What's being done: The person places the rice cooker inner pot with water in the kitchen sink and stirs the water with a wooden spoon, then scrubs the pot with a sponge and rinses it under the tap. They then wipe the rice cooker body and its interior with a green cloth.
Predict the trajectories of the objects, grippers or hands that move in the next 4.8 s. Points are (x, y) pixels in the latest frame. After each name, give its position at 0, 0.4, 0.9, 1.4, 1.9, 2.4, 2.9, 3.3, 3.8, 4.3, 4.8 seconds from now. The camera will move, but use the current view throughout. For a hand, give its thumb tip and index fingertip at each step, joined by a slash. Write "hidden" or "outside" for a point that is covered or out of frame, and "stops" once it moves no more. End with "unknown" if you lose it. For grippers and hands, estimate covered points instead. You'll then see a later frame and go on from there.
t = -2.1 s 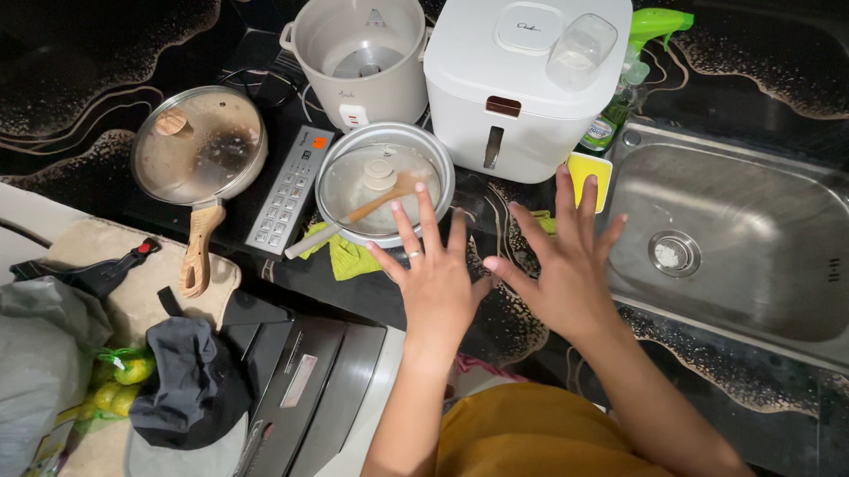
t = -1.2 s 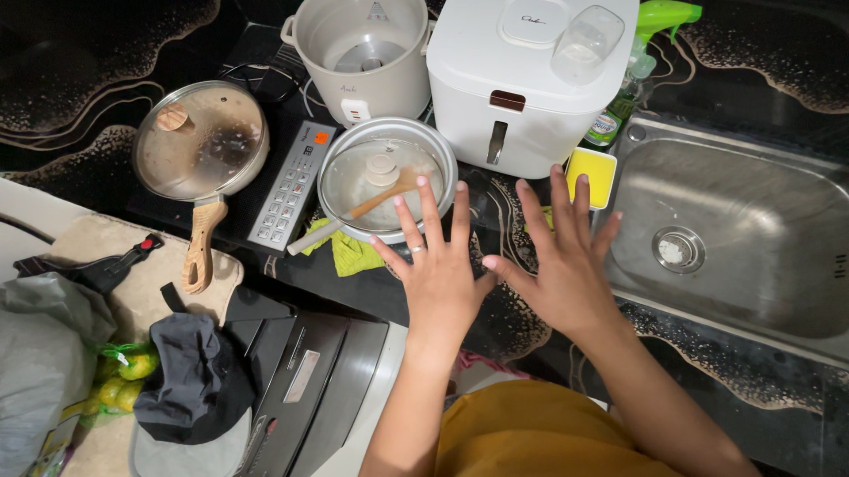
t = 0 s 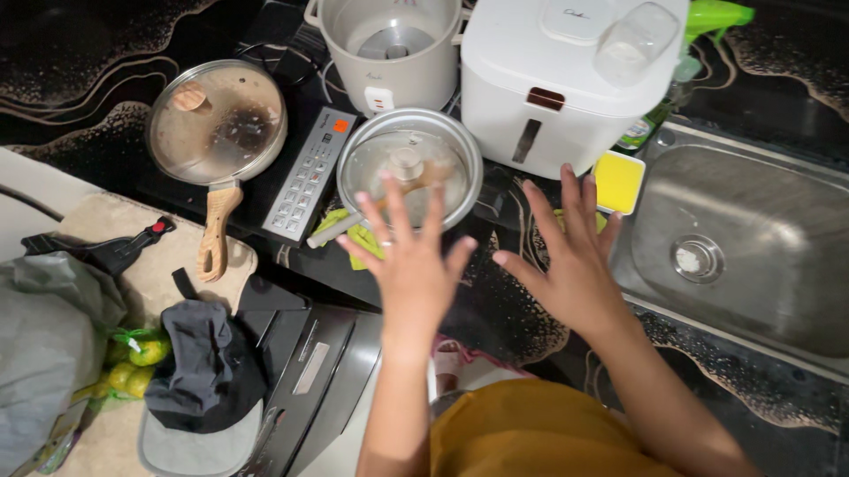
metal rice cooker inner pot: (410, 172) (412, 173) (426, 178) (463, 221) (648, 260) (750, 258) (716, 239) (732, 222) stops
glass lid with white knob: (406, 174) (408, 174) (421, 180) (459, 223) (639, 258) (743, 257) (712, 241) (725, 223) (742, 220) (802, 284) (796, 272)
wooden spoon with grey handle: (371, 211) (384, 201) (396, 206) (435, 255) (631, 301) (742, 290) (715, 270) (732, 250) stops
left hand: (473, 243)/(438, 184) (347, 181)/(319, 161) (373, 173)/(364, 176) (405, 218)/(401, 219) (578, 260)/(564, 263) (671, 250)/(666, 254) (649, 245)/(645, 246) (674, 229)/(650, 212) (692, 287)/(701, 256) (636, 281)/(634, 259) (634, 302)/(633, 280)
right hand: (500, 262)/(530, 190) (485, 211)/(503, 197) (476, 197)/(475, 200) (523, 245)/(519, 243) (726, 293)/(718, 291) (827, 287)/(816, 289) (768, 249)/(759, 254) (755, 227)/(775, 208) (737, 225)/(736, 213) (817, 276)/(823, 265) (801, 257)/(812, 256)

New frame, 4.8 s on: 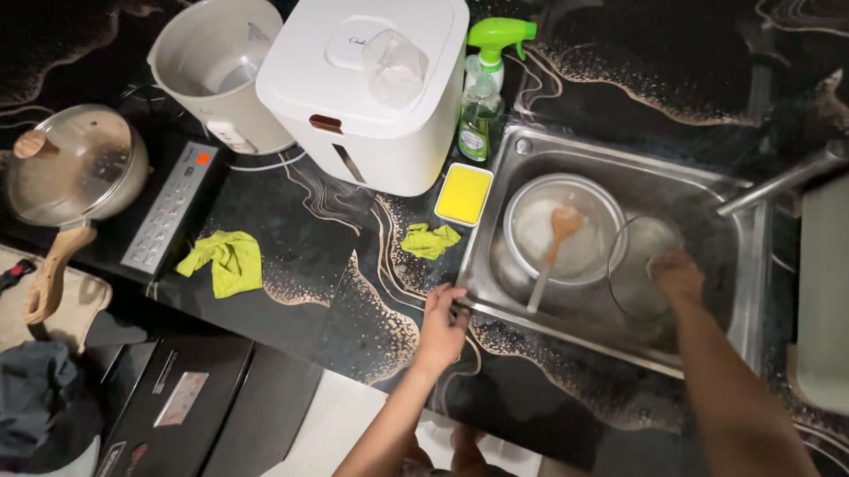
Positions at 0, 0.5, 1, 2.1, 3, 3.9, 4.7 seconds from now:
wooden spoon with grey handle: (550, 257) (550, 257) (590, 269) (594, 253) (585, 278) (605, 283) (594, 278)
left hand: (463, 315)/(462, 293) (507, 296)/(505, 268) (518, 289)/(520, 266) (520, 288)/(520, 260) (535, 283)/(530, 256) (549, 293)/(544, 261) (538, 294)/(534, 264)
right hand: (651, 254)/(664, 252) (540, 281)/(565, 276) (582, 298)/(589, 284) (595, 267)/(594, 268) (594, 300)/(588, 295) (619, 309)/(615, 303) (600, 298)/(594, 295)

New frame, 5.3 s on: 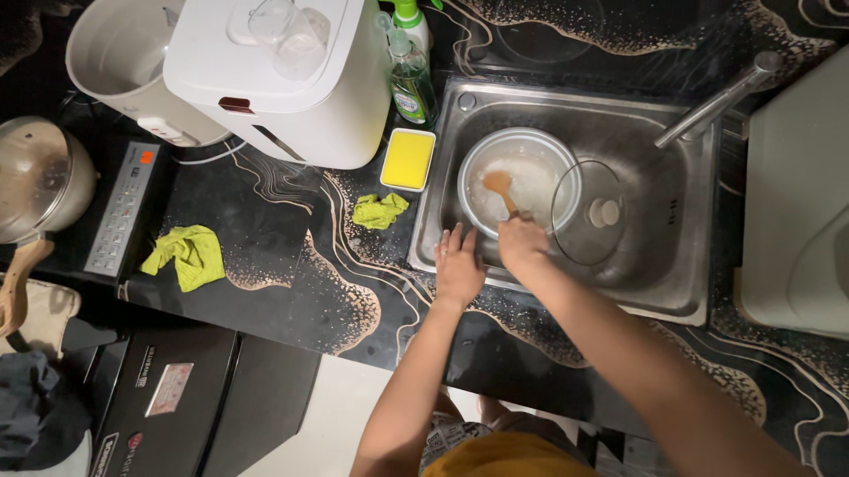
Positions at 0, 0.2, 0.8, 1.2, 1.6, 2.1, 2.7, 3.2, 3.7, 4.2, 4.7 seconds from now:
wooden spoon with grey handle: (511, 205) (511, 203) (530, 193) (523, 201) (520, 193) (500, 223) (521, 235) (531, 227) (522, 231) (530, 212) (533, 234)
right hand: (512, 234)/(512, 234) (511, 231)/(513, 230) (537, 219)/(538, 214) (534, 216)/(535, 217) (532, 216)/(532, 214) (517, 239)/(514, 235) (493, 256)/(500, 253) (512, 263)/(526, 258) (516, 247)/(513, 238) (535, 237)/(540, 229) (548, 256)/(530, 231)

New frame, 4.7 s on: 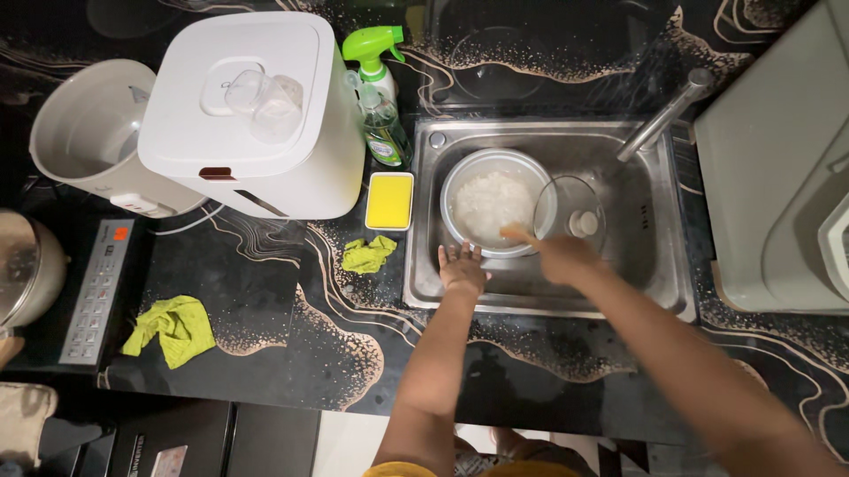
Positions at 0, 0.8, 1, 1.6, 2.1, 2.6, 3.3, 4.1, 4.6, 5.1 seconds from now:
wooden spoon with grey handle: (533, 241) (510, 222) (505, 243) (495, 229) (503, 214) (514, 240) (501, 219) (539, 201) (528, 210) (517, 223)
right hand: (552, 260)/(529, 239) (527, 246)/(525, 235) (525, 265)/(522, 258) (512, 247)/(506, 244) (511, 241)/(509, 230) (542, 253)/(529, 242) (530, 245)/(522, 232) (557, 223)/(531, 191) (545, 234)/(546, 227) (535, 247)/(534, 243)

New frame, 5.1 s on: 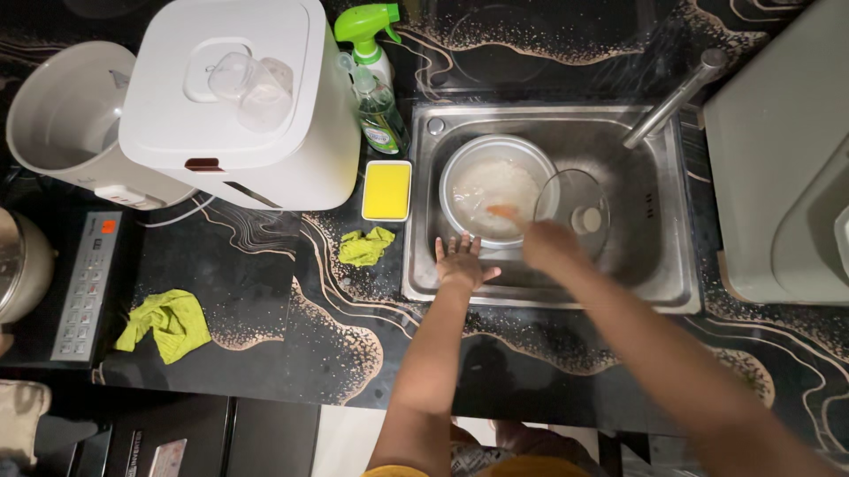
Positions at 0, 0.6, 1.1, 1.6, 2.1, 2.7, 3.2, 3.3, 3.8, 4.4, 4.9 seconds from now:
wooden spoon with grey handle: (519, 220) (523, 213) (509, 234) (507, 208) (530, 235) (524, 204) (513, 238) (518, 241) (525, 218) (501, 223) (497, 224)
left hand: (499, 271)/(478, 237) (498, 272)/(478, 237) (499, 271)/(478, 237) (500, 271)/(481, 239) (499, 271)/(482, 238) (499, 272)/(480, 239) (499, 271)/(480, 238) (499, 270)/(480, 237) (492, 270)/(485, 259) (478, 294)/(473, 284) (333, 315)/(328, 307)
right hand: (536, 245)/(536, 240) (537, 239)/(529, 222) (535, 253)/(514, 237) (521, 235)/(521, 222) (566, 247)/(559, 248) (541, 228)/(537, 213) (542, 253)/(527, 244) (549, 258)/(533, 249) (543, 257)/(541, 239) (506, 257)/(522, 221) (390, 273)/(385, 261)

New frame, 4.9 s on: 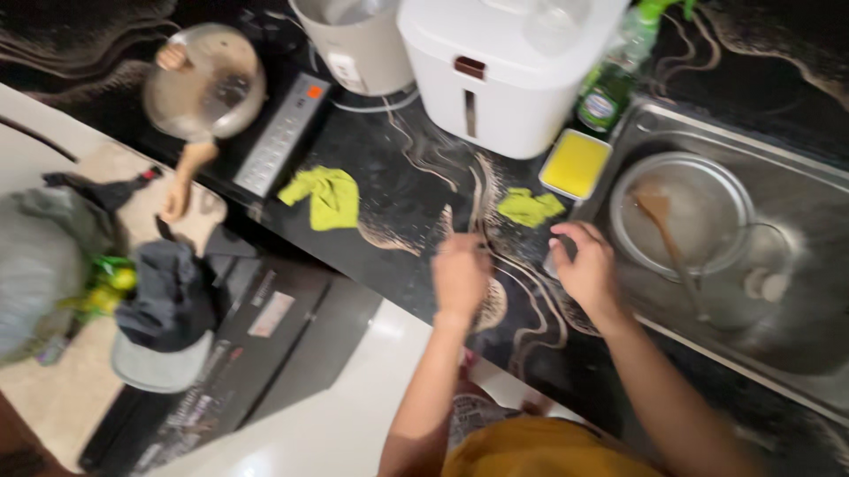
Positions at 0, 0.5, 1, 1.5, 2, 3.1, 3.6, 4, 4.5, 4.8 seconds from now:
larger green cloth: (325, 196) (317, 194) (446, 236) (592, 307) outside outside stops
small green cloth: (529, 207) (529, 207) (529, 207) (529, 207) (529, 207) (577, 216) (780, 239) (775, 235) (773, 260) (786, 257)
left hand: (481, 252)/(479, 243) (334, 209)/(322, 184) (471, 258)/(472, 243) (602, 340)/(610, 333) (751, 424)/(769, 416) (575, 233)/(571, 207) (766, 226)/(753, 223) (771, 214)/(778, 213) (799, 255)/(798, 236) (794, 247)/(769, 239)
right hand: (553, 239)/(555, 226) (466, 227)/(470, 211) (467, 259)/(469, 231) (606, 346)/(621, 318) (848, 459)/outside (664, 277)/(691, 260) outside outside (789, 250)/(786, 246) (846, 241)/(835, 244)

